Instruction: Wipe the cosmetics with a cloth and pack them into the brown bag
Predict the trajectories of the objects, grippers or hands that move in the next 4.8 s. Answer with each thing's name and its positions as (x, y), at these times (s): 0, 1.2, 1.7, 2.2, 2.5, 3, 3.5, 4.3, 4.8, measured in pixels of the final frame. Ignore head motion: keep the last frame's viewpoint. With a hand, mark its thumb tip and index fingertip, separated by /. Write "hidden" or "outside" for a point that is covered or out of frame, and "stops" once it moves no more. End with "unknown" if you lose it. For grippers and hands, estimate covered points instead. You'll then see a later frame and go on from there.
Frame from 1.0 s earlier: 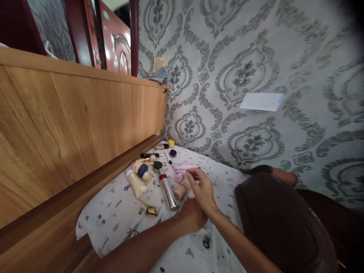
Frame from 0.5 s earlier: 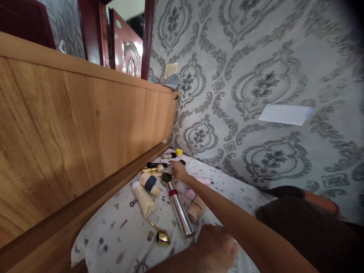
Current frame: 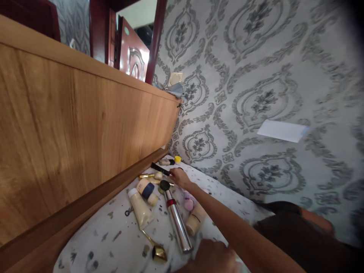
white wiping cloth: hidden outside (225, 269) (222, 263) outside (225, 260) (225, 270) (227, 272) outside
black cosmetic tube with silver cap: (161, 169) (248, 257) (249, 266) (248, 264) (254, 268) (250, 258) (249, 261) (250, 258) (260, 263)
left hand: (236, 265)/(234, 259) (230, 234)/(228, 241) (232, 226)/(224, 230) (224, 221)/(223, 221) (241, 238)/(228, 230) (221, 219)/(230, 223) (228, 228)/(221, 225) (233, 231)/(224, 225) (249, 248)/(235, 241)
right hand: (171, 176)/(170, 177) outside/(228, 263) outside outside/(230, 261) outside/(233, 264) outside/(235, 257) outside/(229, 254) outside/(235, 268) outside

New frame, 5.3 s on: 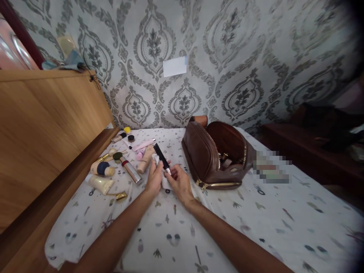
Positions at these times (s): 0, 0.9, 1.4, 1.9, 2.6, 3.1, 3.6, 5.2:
white wiping cloth: (162, 176) (166, 171) (159, 168) (158, 170) (157, 172) (160, 178) stops
black cosmetic tube with silver cap: (162, 158) (164, 158) (161, 161) (168, 161) (193, 139) (231, 124) (218, 131) (217, 132)
right hand: (166, 172)/(168, 174) (168, 173)/(170, 174) (167, 171)/(167, 172) (173, 164)/(172, 159) (204, 137)/(199, 132) (230, 117)/(231, 119) (218, 133)/(220, 133) (223, 136)/(214, 133)

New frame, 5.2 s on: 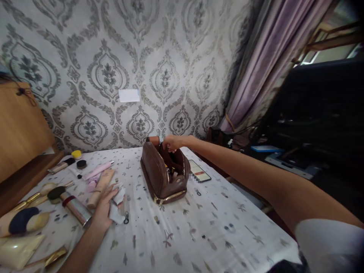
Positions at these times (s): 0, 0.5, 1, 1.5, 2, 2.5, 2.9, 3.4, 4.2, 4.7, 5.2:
white wiping cloth: (117, 206) (118, 206) (118, 205) (119, 204) (123, 203) (122, 203) (120, 200) (108, 202) (118, 206) (119, 211) (113, 211)
black cosmetic tube with silver cap: (166, 150) (168, 149) (172, 149) hidden hidden hidden hidden hidden (173, 152) stops
slim beige tube with silver cap: (57, 190) (57, 190) (57, 190) (57, 190) (57, 190) (56, 191) (63, 179) (104, 203) (124, 186) (115, 199) (111, 203)
left hand: (120, 190)/(118, 185) (121, 190)/(119, 185) (123, 190)/(120, 185) (122, 189)/(122, 188) (126, 193)/(128, 189) (127, 188)/(130, 187) (123, 188)/(125, 185) (109, 186)/(107, 182) (113, 186)/(116, 183) (111, 182)/(115, 188) (104, 180)/(106, 190)
right hand: (170, 153)/(164, 151) (172, 153)/(165, 150) (168, 144)/(169, 150) (127, 154)/(133, 156) (81, 184)/(75, 185) (69, 184)/(69, 184) (82, 177)/(84, 177) (111, 215)/(114, 214) (126, 203)/(127, 203) (122, 217)/(122, 215) (119, 227)/(123, 212)

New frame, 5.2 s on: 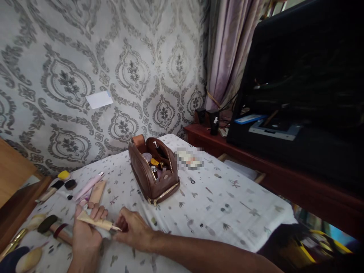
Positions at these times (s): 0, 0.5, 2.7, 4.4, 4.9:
slim beige tube with silver cap: (97, 222) (94, 215) (107, 208) (103, 204) (105, 204)
left hand: (87, 200)/(89, 210) (92, 199)/(97, 206) (99, 203)/(96, 202) unknown
right hand: (113, 243)/(114, 225) (113, 226)/(114, 222) (113, 235)/(113, 217) (116, 221)/(116, 211) (117, 217)/(114, 205)

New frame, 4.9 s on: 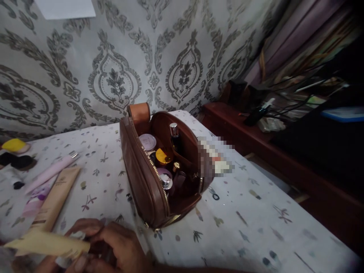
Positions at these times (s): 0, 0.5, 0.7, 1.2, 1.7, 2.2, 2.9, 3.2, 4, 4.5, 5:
white wiping cloth: hidden (72, 263) (68, 264) outside (94, 255) outside outside outside outside outside (26, 255)
slim beige tube with silver cap: (50, 244) (58, 231) (59, 230) (79, 217) (61, 247) (80, 228) (77, 239) (84, 237) (62, 258) (65, 256) (66, 256)
right hand: (77, 271)/(74, 243) outside/(77, 258) outside/(79, 261) (76, 267)/(88, 254) (89, 272)/(83, 263) (90, 268)/(84, 261) outside/(79, 270) (91, 271)/(86, 263) outside outside (87, 272)/(87, 261)

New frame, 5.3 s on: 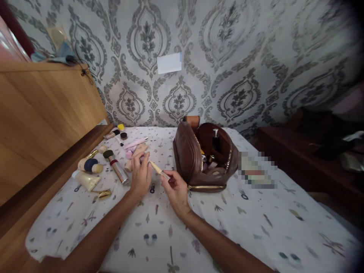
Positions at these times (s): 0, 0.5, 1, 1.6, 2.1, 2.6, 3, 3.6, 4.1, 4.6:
white wiping cloth: (146, 163) (159, 176) (159, 183) (163, 188) (167, 195) (167, 197) (167, 198) (168, 201) (168, 201) (167, 198)
slim beige tube with silver cap: (157, 168) (162, 173) (160, 165) (225, 131) (223, 141) (220, 147) stops
left hand: (149, 163)/(151, 152) (155, 173)/(161, 168) (163, 169)/(165, 173) (167, 175)/(168, 185) (172, 184)/(169, 194) (175, 188)/(167, 197) (176, 190)/(167, 198) (176, 192)/(168, 201) (176, 192)/(167, 200) (173, 187)/(165, 196)
right hand: (162, 176)/(161, 174) (165, 176)/(163, 172) (167, 176)/(167, 173) (239, 118)/(248, 127) (218, 134)/(227, 136) (213, 142)/(222, 142) (216, 140)/(217, 141) (215, 139)/(213, 134) (216, 137)/(216, 137) (220, 135)/(215, 134)

